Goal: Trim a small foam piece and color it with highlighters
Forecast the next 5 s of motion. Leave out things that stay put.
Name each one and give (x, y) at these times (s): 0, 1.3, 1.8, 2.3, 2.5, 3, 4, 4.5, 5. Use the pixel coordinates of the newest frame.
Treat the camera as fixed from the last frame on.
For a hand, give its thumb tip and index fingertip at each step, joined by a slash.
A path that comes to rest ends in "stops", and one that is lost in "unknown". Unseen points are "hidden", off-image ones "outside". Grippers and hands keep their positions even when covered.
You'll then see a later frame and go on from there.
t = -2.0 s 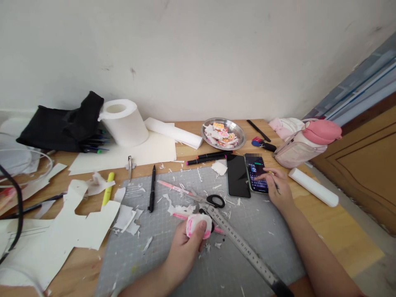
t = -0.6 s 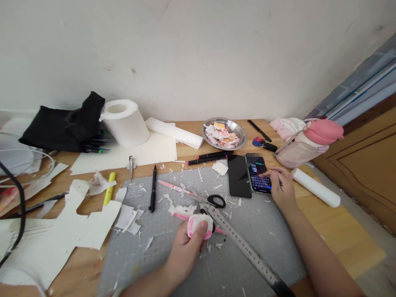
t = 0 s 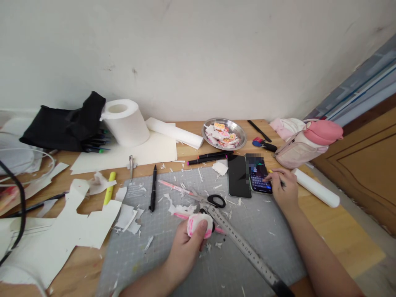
right hand: (273, 174)/(265, 181) (278, 174)/(270, 180) (279, 178)/(271, 185) (277, 172)/(267, 177) (276, 172)/(267, 177) (275, 172)/(265, 176) (271, 172)/(261, 177) (269, 172)/(259, 177) (269, 173)/(258, 176)

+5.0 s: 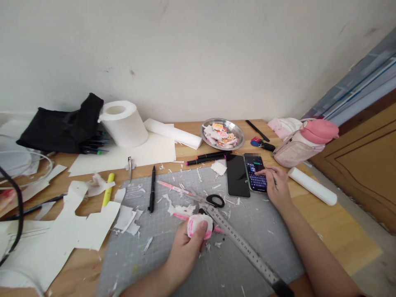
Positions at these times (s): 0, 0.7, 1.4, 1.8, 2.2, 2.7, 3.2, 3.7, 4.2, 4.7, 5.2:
small white and pink foam piece: (200, 226) (200, 226) (200, 227) (200, 226) (200, 227) (200, 227) (204, 233) (206, 232) (206, 230) (206, 230) (201, 230)
left hand: (206, 220)/(202, 241) (207, 220)/(202, 240) (207, 220)/(201, 242) (208, 221)/(202, 242) (207, 221)/(202, 242) (208, 221)/(201, 242) (215, 225)/(202, 248) (217, 225)/(206, 248) (218, 222)/(213, 244) (217, 223)/(212, 245) (207, 225)/(203, 243)
right hand: (267, 172)/(256, 175) (264, 174)/(252, 175) (263, 177)/(253, 181) (262, 175)/(251, 176) (276, 181)/(269, 188) (276, 181)/(269, 189) (275, 178)/(267, 186) (268, 176)/(258, 179) (269, 174)/(258, 178) (268, 174)/(257, 175) (263, 174)/(253, 175)

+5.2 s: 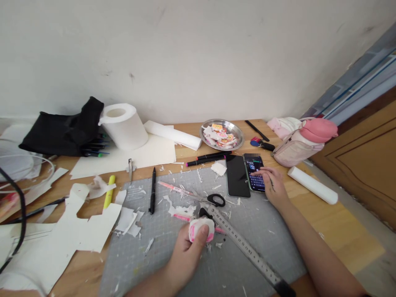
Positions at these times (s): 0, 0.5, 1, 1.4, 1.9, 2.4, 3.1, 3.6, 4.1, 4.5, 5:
small white and pink foam piece: (202, 230) (202, 232) (203, 233) (204, 233) (204, 234) (205, 234) (207, 235) stops
left hand: (207, 224)/(204, 243) (209, 227)/(206, 242) (212, 228)/(215, 241) (212, 226)/(217, 239) (213, 227)/(217, 240) (213, 229)/(207, 249) (217, 229)/(206, 249) (217, 229)/(207, 249) stops
right hand: (263, 173)/(253, 175) (268, 173)/(257, 175) (266, 174)/(255, 175) (265, 174)/(254, 174) (265, 173)/(256, 176) (278, 179)/(273, 190) (266, 160)/(258, 158) (272, 161)/(262, 159) (270, 160)/(261, 160) (273, 162)/(261, 164) (268, 165)/(257, 163)

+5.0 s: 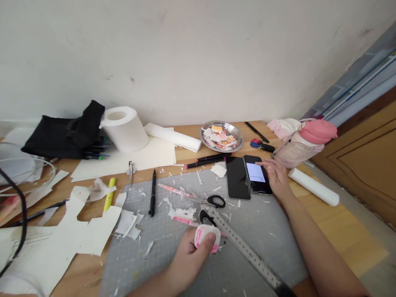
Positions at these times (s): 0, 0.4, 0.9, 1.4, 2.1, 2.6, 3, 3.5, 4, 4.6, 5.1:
right hand: (268, 167)/(257, 165) (280, 165)/(265, 173) (264, 171)/(252, 176) (274, 166)/(264, 173) (270, 165)/(261, 170) (274, 168)/(265, 177) (275, 173)/(267, 180) (274, 167)/(264, 175) (274, 165)/(261, 169) (272, 165)/(260, 167) unknown

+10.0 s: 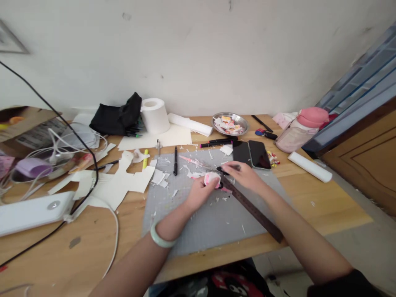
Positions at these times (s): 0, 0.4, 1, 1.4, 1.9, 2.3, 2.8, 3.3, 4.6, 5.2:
small white and pink foam piece: (212, 180) (202, 182) (220, 203) (217, 191) (214, 186) (212, 186) stops
pink highlighter pen: (225, 189) (226, 188) (227, 187) (238, 167) (239, 168) (249, 160) (243, 185) (238, 190) (236, 194) (240, 189)
left hand: (219, 178)/(215, 188) (203, 178)/(202, 181) (226, 195)/(220, 199) (220, 185)/(217, 194) (214, 187)/(214, 190) (212, 185)/(209, 191) (210, 184)/(207, 196) (211, 186)/(204, 195) (211, 187)/(204, 196) (211, 186)/(208, 195)
right hand: (224, 166)/(221, 168) (217, 187)/(219, 188) (215, 185)/(211, 178) (224, 166)/(225, 167) (231, 160)/(230, 172) (249, 149)/(237, 151) (223, 181)/(224, 182) (216, 183)/(217, 185) (212, 186)/(217, 187) (215, 182)/(220, 186)

